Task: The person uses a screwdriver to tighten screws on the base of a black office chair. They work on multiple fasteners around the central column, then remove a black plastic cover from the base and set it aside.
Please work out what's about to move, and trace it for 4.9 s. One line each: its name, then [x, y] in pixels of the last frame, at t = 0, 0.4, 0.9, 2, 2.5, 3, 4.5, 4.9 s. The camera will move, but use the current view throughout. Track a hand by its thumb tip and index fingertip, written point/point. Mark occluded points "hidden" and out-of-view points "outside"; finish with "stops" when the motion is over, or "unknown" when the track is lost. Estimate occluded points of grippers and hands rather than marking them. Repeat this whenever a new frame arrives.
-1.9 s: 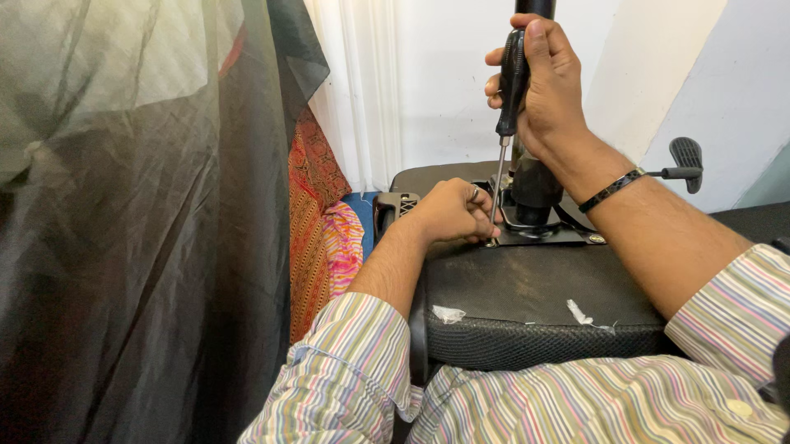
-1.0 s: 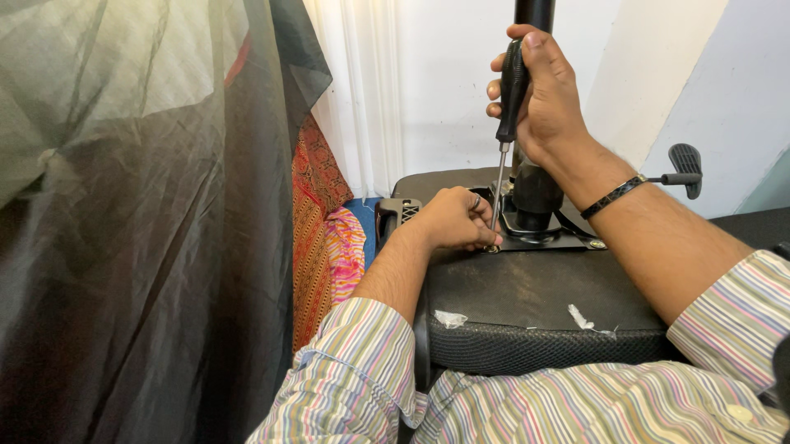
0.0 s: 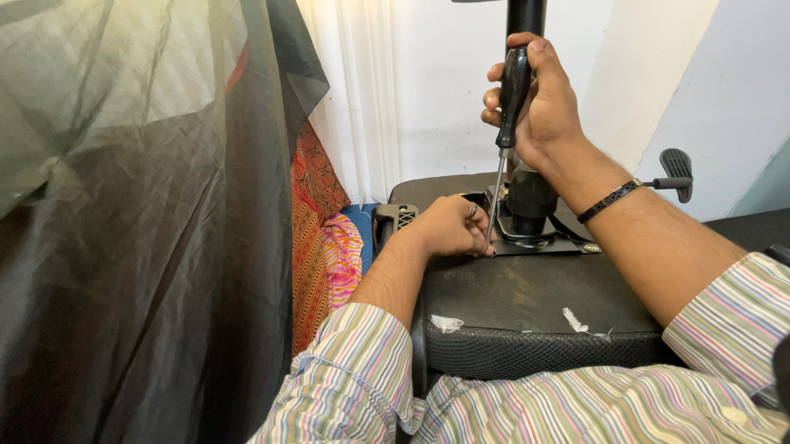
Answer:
left hand: [484, 247]/[486, 242] [486, 250]/[488, 243] [502, 225]/[499, 231] [501, 233]/[487, 233] [499, 241]/[498, 230] [499, 240]/[503, 229] [491, 240]/[500, 227] [493, 246]/[497, 229]
right hand: [538, 45]/[513, 47] [542, 43]/[513, 48] [526, 37]/[506, 45] [519, 42]/[504, 38] [527, 57]/[508, 43] [528, 51]/[511, 41] [514, 48]/[493, 43] [515, 51]/[499, 44]

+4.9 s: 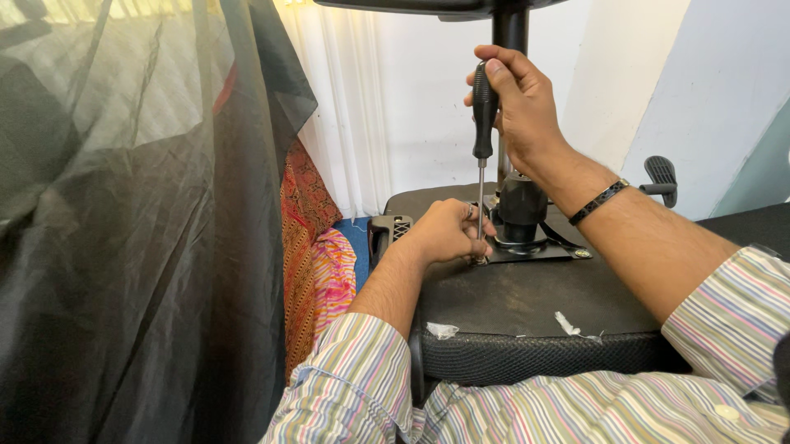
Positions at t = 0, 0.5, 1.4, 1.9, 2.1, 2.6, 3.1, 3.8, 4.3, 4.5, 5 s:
left hand: [483, 254]/[487, 237] [484, 254]/[487, 239] [480, 254]/[486, 242] [481, 254]/[487, 244] [480, 251]/[486, 244] [480, 253]/[489, 246] [483, 259]/[489, 245] [481, 266]/[480, 248] stops

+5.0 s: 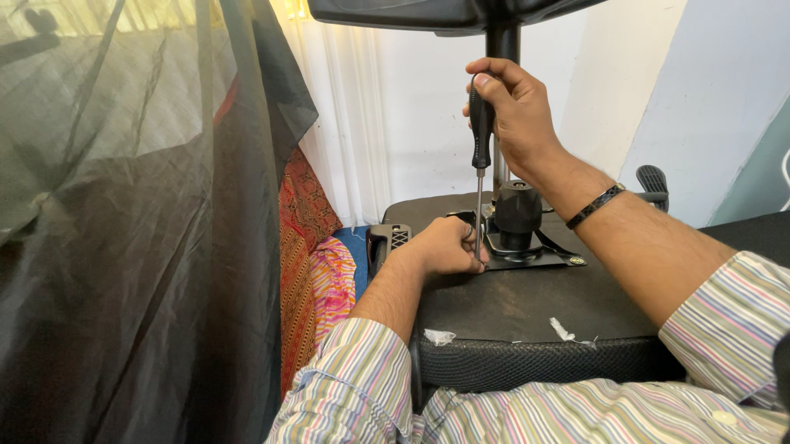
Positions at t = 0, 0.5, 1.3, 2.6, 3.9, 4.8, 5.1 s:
right hand: [479, 76]/[468, 69] [477, 68]/[464, 73] [501, 70]/[474, 73] [484, 71]/[472, 86] [483, 71]/[471, 88] [490, 72]/[476, 88] [490, 72]/[477, 88]

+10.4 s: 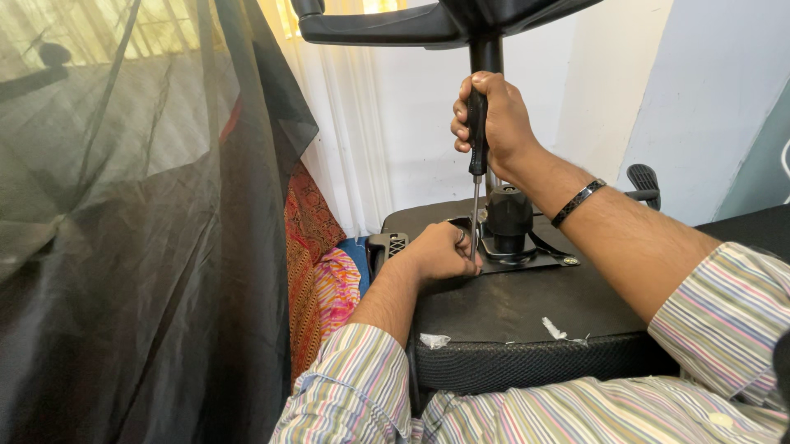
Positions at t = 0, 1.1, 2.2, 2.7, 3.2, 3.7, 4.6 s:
right hand: [480, 79]/[467, 99] [470, 81]/[461, 100] [456, 86]/[448, 106] [458, 87]/[449, 105] [458, 88]/[452, 94] [480, 82]/[462, 88] [473, 69]/[449, 90]

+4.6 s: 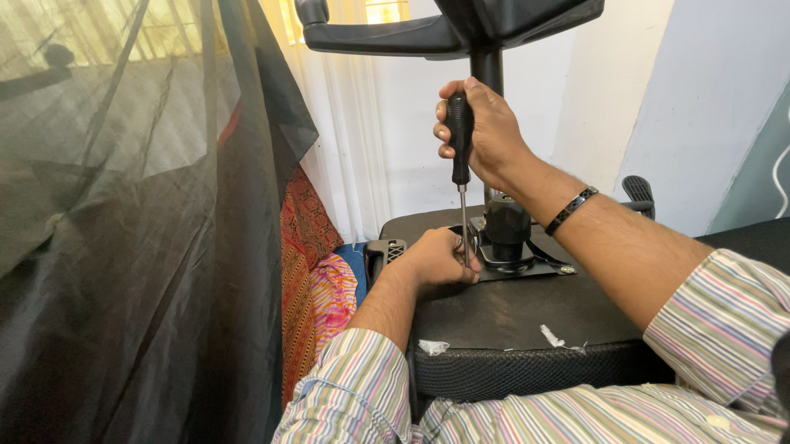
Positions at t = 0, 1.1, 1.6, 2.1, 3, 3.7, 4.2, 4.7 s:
black-handled screwdriver: [460, 160] [447, 169] [447, 168] [451, 166] [456, 162] stops
right hand: [472, 79]/[448, 99] [433, 96]/[416, 111] [433, 95]/[416, 110] [449, 90]/[422, 106] [455, 94]/[435, 104] [461, 93]/[443, 91] [454, 86]/[433, 103] [455, 96]/[442, 94]

